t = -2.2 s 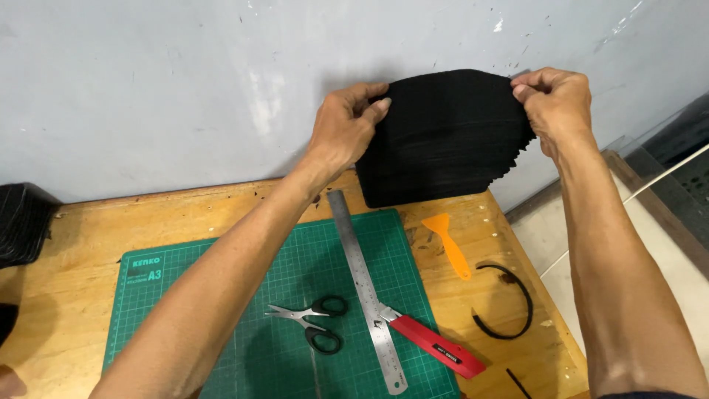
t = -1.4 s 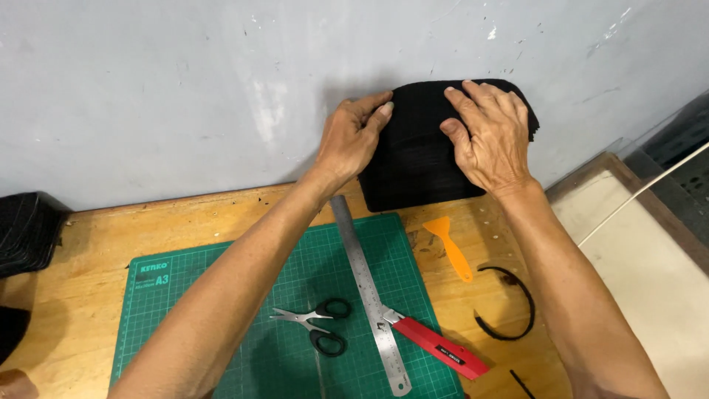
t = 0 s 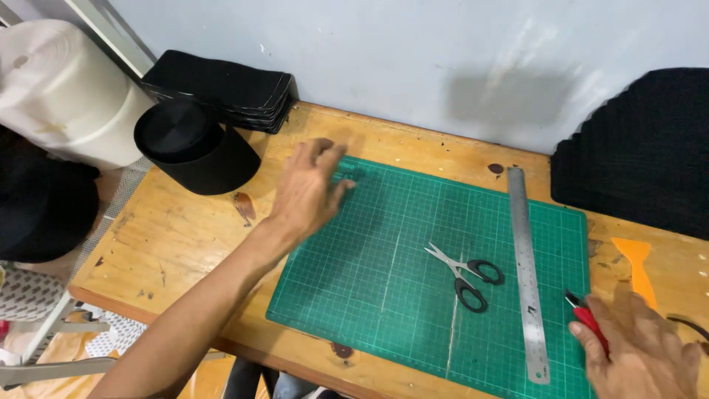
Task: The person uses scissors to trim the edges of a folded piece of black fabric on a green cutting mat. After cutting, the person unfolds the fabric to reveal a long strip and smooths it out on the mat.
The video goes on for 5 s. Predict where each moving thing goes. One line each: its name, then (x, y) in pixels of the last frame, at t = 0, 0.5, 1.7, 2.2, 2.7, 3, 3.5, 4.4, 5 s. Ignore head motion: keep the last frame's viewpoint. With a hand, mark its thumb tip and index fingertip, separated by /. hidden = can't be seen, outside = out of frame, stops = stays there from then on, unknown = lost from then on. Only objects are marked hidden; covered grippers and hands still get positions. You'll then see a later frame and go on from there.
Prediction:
long rolled black fabric strip: (197, 150) (197, 150) (279, 240) (306, 263) (324, 262) (339, 264) (367, 271) (404, 273) (435, 285)
steel ruler: (526, 273) (511, 264) (550, 277) (550, 277) (550, 277) (550, 277) (550, 277) (550, 277) (564, 263)
red utility knife: (588, 321) (621, 344) (621, 344) (621, 344) (621, 344) (621, 344) (621, 344) (621, 344) (654, 326)
left hand: (351, 183)/(343, 147) (232, 161)/(227, 122) (380, 283)/(386, 259) (232, 195)/(216, 137) (268, 137)/(229, 117) (268, 162)/(244, 120) (263, 135)/(235, 105) (333, 311)/(321, 262) (356, 311)/(385, 272)
right hand: (574, 329)/(594, 294) (480, 348)/(474, 305) (408, 304)/(406, 264) (433, 311)/(428, 297) (488, 345)/(489, 333) (524, 347)/(512, 348) (530, 357)/(534, 378) (542, 362)/(539, 377) (535, 358)/(568, 314)

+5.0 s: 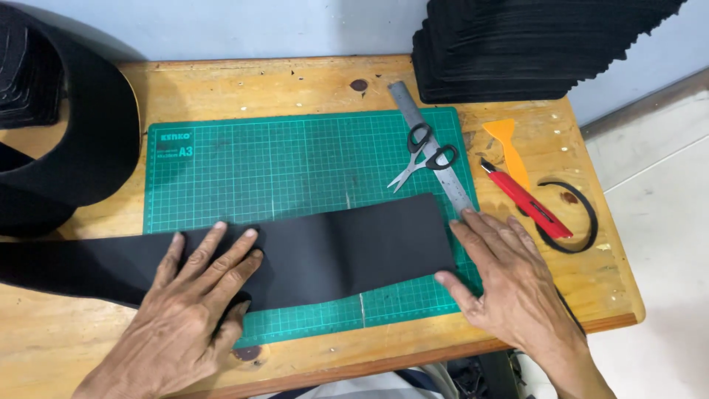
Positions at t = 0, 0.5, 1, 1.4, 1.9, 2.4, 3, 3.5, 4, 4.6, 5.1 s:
long rolled black fabric strip: (294, 260) (303, 253) (296, 222) (278, 201) (293, 255) (334, 246) (353, 239) (361, 234) (362, 221) (349, 220) (342, 226)
black-handled scissors: (421, 161) (421, 161) (421, 161) (421, 161) (421, 161) (421, 161) (421, 161) (421, 161) (421, 161) (421, 161) (437, 113)
red utility knife: (526, 202) (525, 200) (525, 200) (525, 200) (525, 200) (525, 200) (525, 200) (525, 200) (525, 200) (535, 188) (533, 191)
left hand: (240, 308)/(258, 252) (281, 303)/(289, 244) (259, 274)/(257, 217) (145, 248)/(188, 182) (223, 298)/(270, 249) (333, 281)/(328, 224) (348, 282)/(363, 226) (345, 266)/(361, 218) (377, 265)/(392, 232) (387, 267)/(411, 230) (388, 268)/(410, 230)
right hand: (435, 274)/(454, 221) (430, 237)/(425, 217) (441, 191)/(433, 178) (456, 169)/(449, 148) (445, 230)/(435, 223) (451, 220)/(448, 213) (455, 241)/(449, 218) (451, 244)/(449, 211) (449, 247)/(450, 209) (446, 227)/(440, 193) (421, 166)/(415, 134)

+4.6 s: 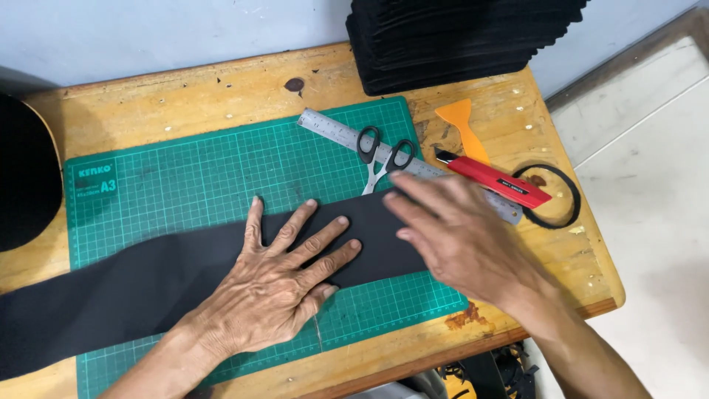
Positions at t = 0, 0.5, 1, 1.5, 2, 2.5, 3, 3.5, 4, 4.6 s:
long rolled black fabric strip: (288, 244) (280, 252) (292, 248) (291, 248) (291, 247) (290, 246) (290, 246) (311, 244) (300, 252) (298, 251)
black-handled scissors: (380, 164) (381, 108) (381, 123) stops
left hand: (334, 290)/(359, 245) (333, 293)/(358, 245) (335, 293)/(359, 246) (334, 292)/(358, 244) (334, 290)/(359, 244) (333, 290)/(359, 245) (335, 290)/(358, 242) (331, 289)/(353, 242) (324, 293)/(344, 245) (324, 293)/(345, 247)
right hand: (400, 234)/(389, 198) (364, 172)/(356, 135) (405, 232)/(397, 206) (414, 252)/(402, 226) (413, 256)/(401, 227) (396, 256)/(412, 235) (413, 253)/(398, 221) (411, 254)/(398, 221) (404, 260)/(396, 221) (402, 270)/(374, 252)

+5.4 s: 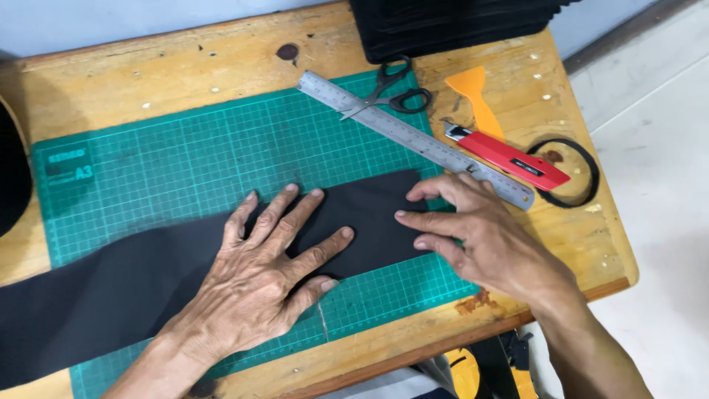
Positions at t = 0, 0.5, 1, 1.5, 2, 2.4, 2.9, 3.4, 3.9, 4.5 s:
long rolled black fabric strip: (305, 235) (305, 235) (279, 247) (250, 250) (255, 246) (253, 244) (278, 250) (285, 246) (286, 244) (267, 256)
left hand: (330, 281)/(350, 230) (328, 280)/(349, 231) (303, 280)/(326, 231) (254, 290)/(275, 238) (255, 289)/(275, 238) (254, 285)/(275, 235) (255, 283)/(277, 234) (255, 283)/(278, 234) (251, 284)/(277, 236) (245, 287)/(267, 236)
right hand: (419, 247)/(395, 221) (426, 239)/(400, 219) (409, 243)/(402, 221) (409, 242)/(403, 220) (411, 242)/(402, 222) (411, 242)/(402, 221) (412, 237)/(402, 218) (427, 234)/(405, 220) (429, 241)/(406, 219) (435, 240)/(413, 227)

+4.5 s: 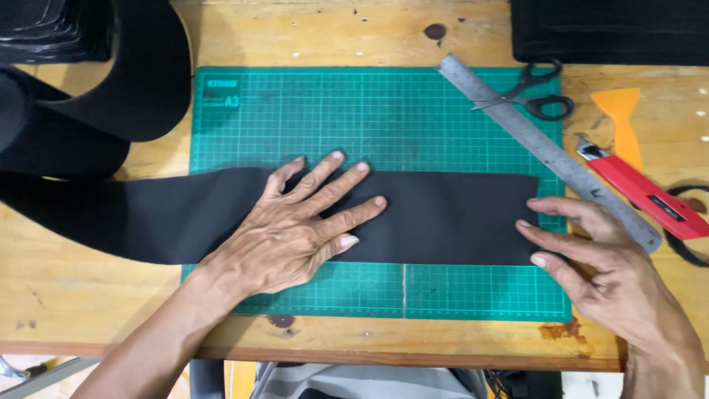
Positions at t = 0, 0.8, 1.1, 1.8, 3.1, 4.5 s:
long rolled black fabric strip: (371, 222) (359, 218) (356, 218) (348, 217) (370, 215) (371, 216)
left hand: (351, 244)/(381, 202) (326, 248)/(352, 201) (320, 253)/(344, 202) (316, 252)/(315, 204) (310, 253)/(320, 201) (316, 256)/(322, 206)
right hand: (541, 255)/(520, 235) (540, 258)/(523, 228) (537, 256)/(519, 227) (538, 257)/(518, 229) (530, 254)/(517, 227) (517, 255)/(516, 220)

